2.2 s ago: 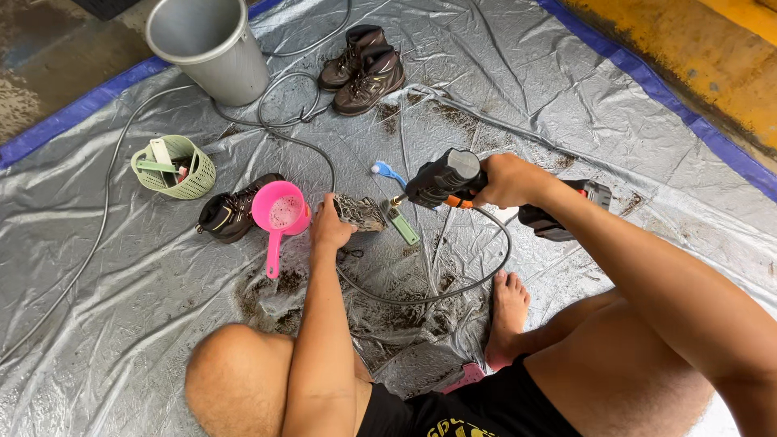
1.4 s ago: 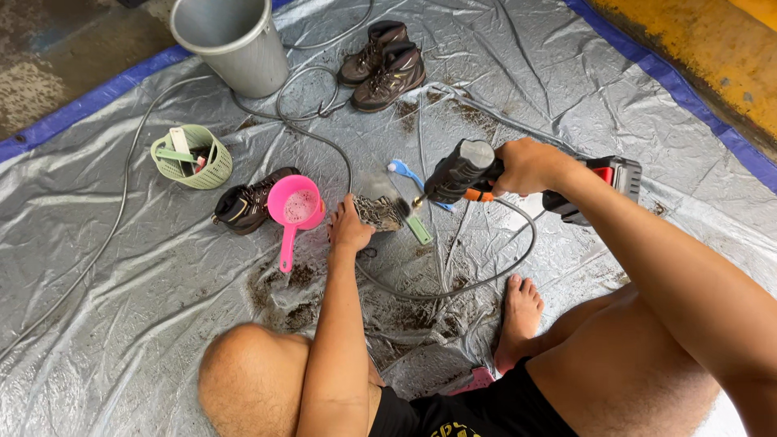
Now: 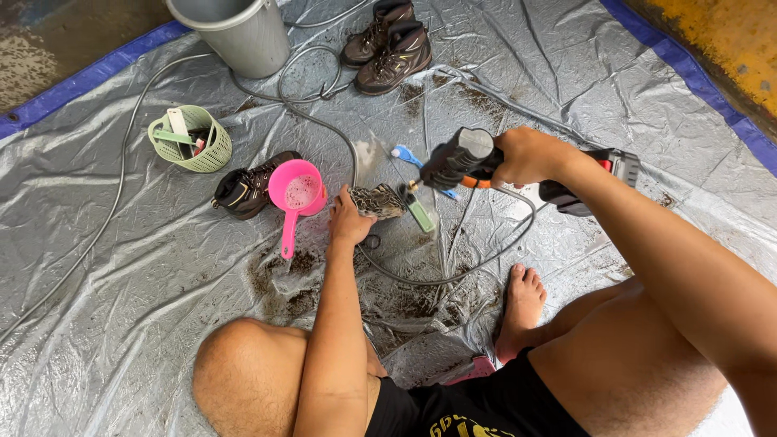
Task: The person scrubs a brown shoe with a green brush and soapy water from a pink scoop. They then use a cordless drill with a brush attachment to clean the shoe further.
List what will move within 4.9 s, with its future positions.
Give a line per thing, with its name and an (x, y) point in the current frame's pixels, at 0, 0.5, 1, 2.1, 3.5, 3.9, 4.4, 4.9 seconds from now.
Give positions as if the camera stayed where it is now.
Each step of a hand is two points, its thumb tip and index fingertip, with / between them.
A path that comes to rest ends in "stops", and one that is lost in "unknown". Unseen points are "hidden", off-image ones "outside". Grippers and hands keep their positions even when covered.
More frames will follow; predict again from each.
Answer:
brown hiking boot: (376, 203) (374, 203) (371, 202) (333, 154) (344, 170) (327, 134) (323, 135) (333, 171)
black cordless spray gun with hose: (488, 163) (506, 180) (518, 175) (506, 180) (471, 193) (464, 184) (422, 193) (432, 218)
left hand: (377, 217)/(345, 186) (375, 215)/(342, 192) (375, 205)/(337, 188) (302, 156)/(315, 169) (310, 183)/(334, 195) (294, 147)/(322, 163) (291, 141)/(300, 165) (302, 187)/(310, 204)
right hand: (494, 181)/(493, 168) (524, 197)/(517, 181) (525, 194)/(534, 182) (542, 197)/(505, 159) (491, 201)/(462, 186) (489, 202)/(466, 177) (435, 216)/(429, 186) (460, 231)/(428, 209)

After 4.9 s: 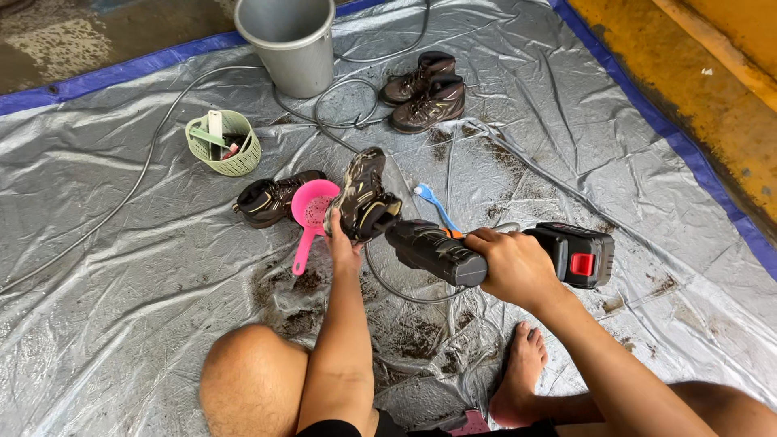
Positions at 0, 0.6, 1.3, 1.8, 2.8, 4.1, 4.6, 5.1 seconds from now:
brown hiking boot: (365, 195) (366, 200) (390, 189) (402, 209) (383, 196) stops
black cordless spray gun with hose: (467, 257) (489, 269) (520, 261) (500, 269) (523, 260) (514, 264) (513, 271) (520, 266)
left hand: (335, 205)/(335, 223) (335, 210)/(342, 219) (365, 188)/(364, 199) (392, 244)/(399, 194) (379, 206)/(354, 189) (382, 231)/(372, 204) (382, 230)/(374, 205) (381, 220)/(367, 201)
right hand: (494, 274)/(465, 248) (504, 280)/(490, 263) (537, 282)/(523, 249) (524, 291)/(507, 259) (549, 280)/(534, 242) (523, 273)/(510, 252) (529, 283)/(518, 264) (531, 283)/(521, 254)

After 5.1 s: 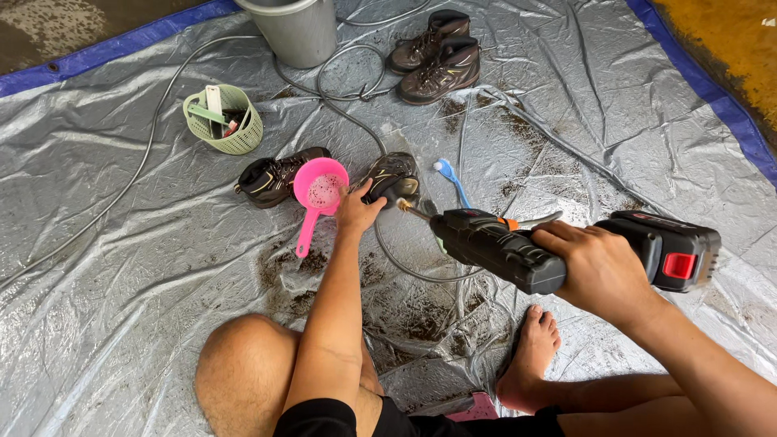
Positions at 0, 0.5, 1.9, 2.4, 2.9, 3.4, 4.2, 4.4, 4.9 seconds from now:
brown hiking boot: (391, 178) (391, 177) (405, 199) (401, 210) (411, 170) (421, 154) (401, 177) (396, 194) (404, 171)
black cordless spray gun with hose: (531, 255) (531, 246) (501, 271) (498, 271) (513, 253) (498, 239) (522, 246) (540, 244) (549, 219)
left hand: (385, 200)/(370, 179) (386, 199)/(370, 179) (406, 223)/(399, 190) (410, 187)/(408, 173) (395, 173)/(398, 161) (405, 164)/(412, 155) (384, 158)/(377, 139) (386, 171)/(378, 152) (406, 174)/(403, 171)
right hand: (542, 273)/(532, 242) (542, 266)/(532, 228) (529, 291)/(505, 258) (527, 285)/(499, 260) (539, 275)/(518, 245) (518, 242)/(501, 229) (546, 254)/(522, 238) (562, 259)/(543, 241) (575, 235)/(562, 221)

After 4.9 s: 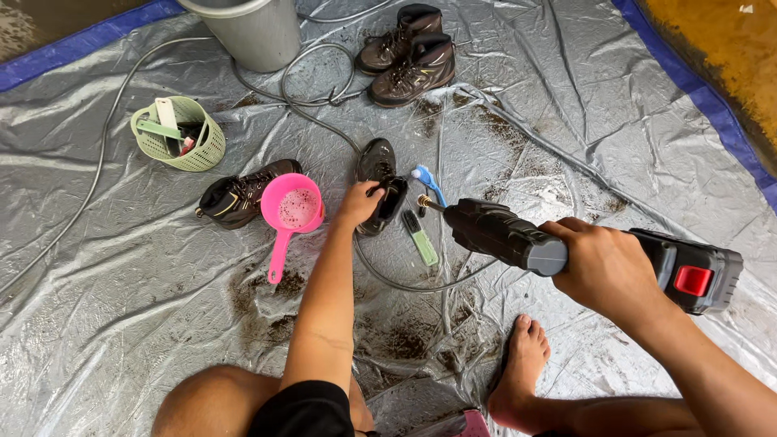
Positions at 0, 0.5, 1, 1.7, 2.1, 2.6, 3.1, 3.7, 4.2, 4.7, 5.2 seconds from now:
brown hiking boot: (380, 185) (370, 176) (373, 178) (378, 170) (376, 174) (376, 184) (371, 183) stops
black cordless spray gun with hose: (537, 245) (541, 256) (546, 244) (539, 229) (537, 231) (534, 232) (516, 266) (480, 295) (481, 282) (524, 239) (512, 226)
left hand: (382, 189)/(379, 184) (383, 207)/(367, 198) (367, 198)/(373, 186) (378, 191)/(378, 184) (379, 202)/(384, 187) (378, 202)/(378, 197) (374, 210)/(363, 207) (358, 196)/(356, 192) (349, 195)/(350, 188) (353, 193)/(353, 183) (359, 195)/(359, 185)
right hand: (565, 263)/(550, 247) (565, 281)/(546, 239) (565, 266)/(550, 235) (565, 252)/(544, 218) (562, 255)/(546, 227) (558, 252)/(539, 217) (535, 288)/(515, 244) (507, 296)/(479, 281) (514, 297)/(481, 273) (495, 264)/(503, 260) (487, 253)/(497, 251)

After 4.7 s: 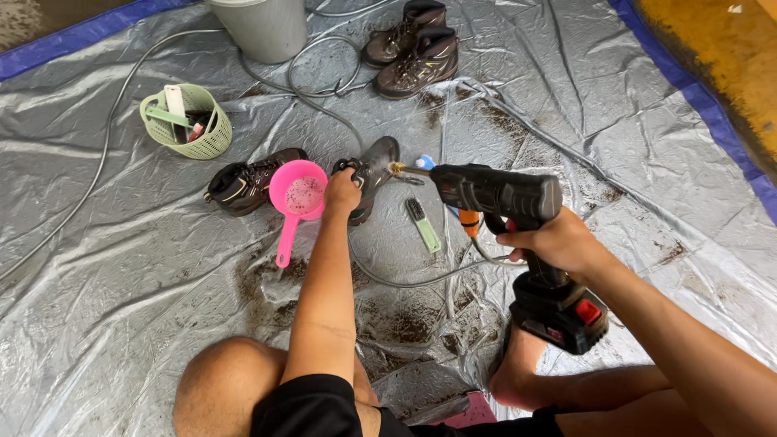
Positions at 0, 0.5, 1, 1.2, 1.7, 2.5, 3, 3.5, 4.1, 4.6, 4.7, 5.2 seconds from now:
brown hiking boot: (371, 174) (370, 172) (368, 172) (369, 173) (369, 171) (385, 184) (384, 189) (377, 174) (373, 181) (383, 190) stops
black cordless spray gun with hose: (524, 214) (514, 200) (517, 204) (517, 204) (549, 184) (558, 205) (576, 205) (594, 205) (562, 217) (568, 209) (571, 204) (552, 218)
left hand: (355, 181)/(355, 171) (361, 182)/(361, 174) (355, 179)/(354, 171) (354, 181)/(353, 172) (361, 186)/(361, 174) (375, 190)/(377, 183) (371, 184)/(371, 172) (366, 171)/(380, 166) (379, 174)/(375, 174) (369, 180)/(378, 173) stops
right hand: (497, 237)/(504, 234) (490, 226)/(499, 225) (495, 230)/(504, 227) (498, 231)/(506, 226) (522, 207)/(529, 206) (536, 231)/(534, 216) (560, 235)/(566, 227) (574, 237)/(580, 229) (541, 248)/(544, 237) (548, 241)/(556, 228) (546, 235)/(557, 232) (535, 247)/(539, 238)

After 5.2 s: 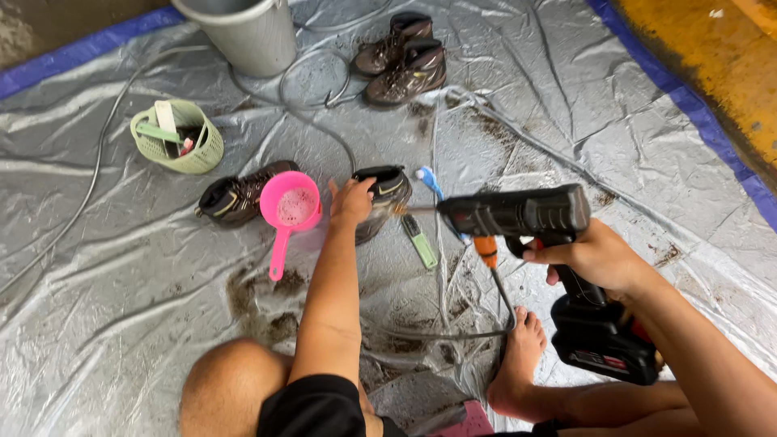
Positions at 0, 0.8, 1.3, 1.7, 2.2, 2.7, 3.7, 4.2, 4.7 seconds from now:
brown hiking boot: (381, 200) (381, 202) (382, 204) (380, 201) (382, 200) (377, 207) (379, 201) (390, 194) (380, 175)
black cordless spray gun with hose: (544, 229) (569, 212) (577, 237) (571, 231) (578, 215) (551, 226) (550, 208) (599, 193) (579, 211)
left hand: (369, 191)/(375, 180) (391, 200)/(378, 199) (373, 214)/(374, 208) (390, 209)/(383, 202) (397, 207)/(382, 199) (362, 198)/(361, 200) (401, 204)/(391, 193) (383, 191)/(389, 187) (402, 214)/(401, 186)
right hand: (528, 259)/(532, 250) (547, 243)/(554, 233) (568, 274)/(577, 263) (559, 262)/(569, 256) (557, 245)/(569, 240) (541, 259)/(550, 252) (531, 229)/(541, 228) (581, 221)/(588, 213) (563, 243)/(575, 237)

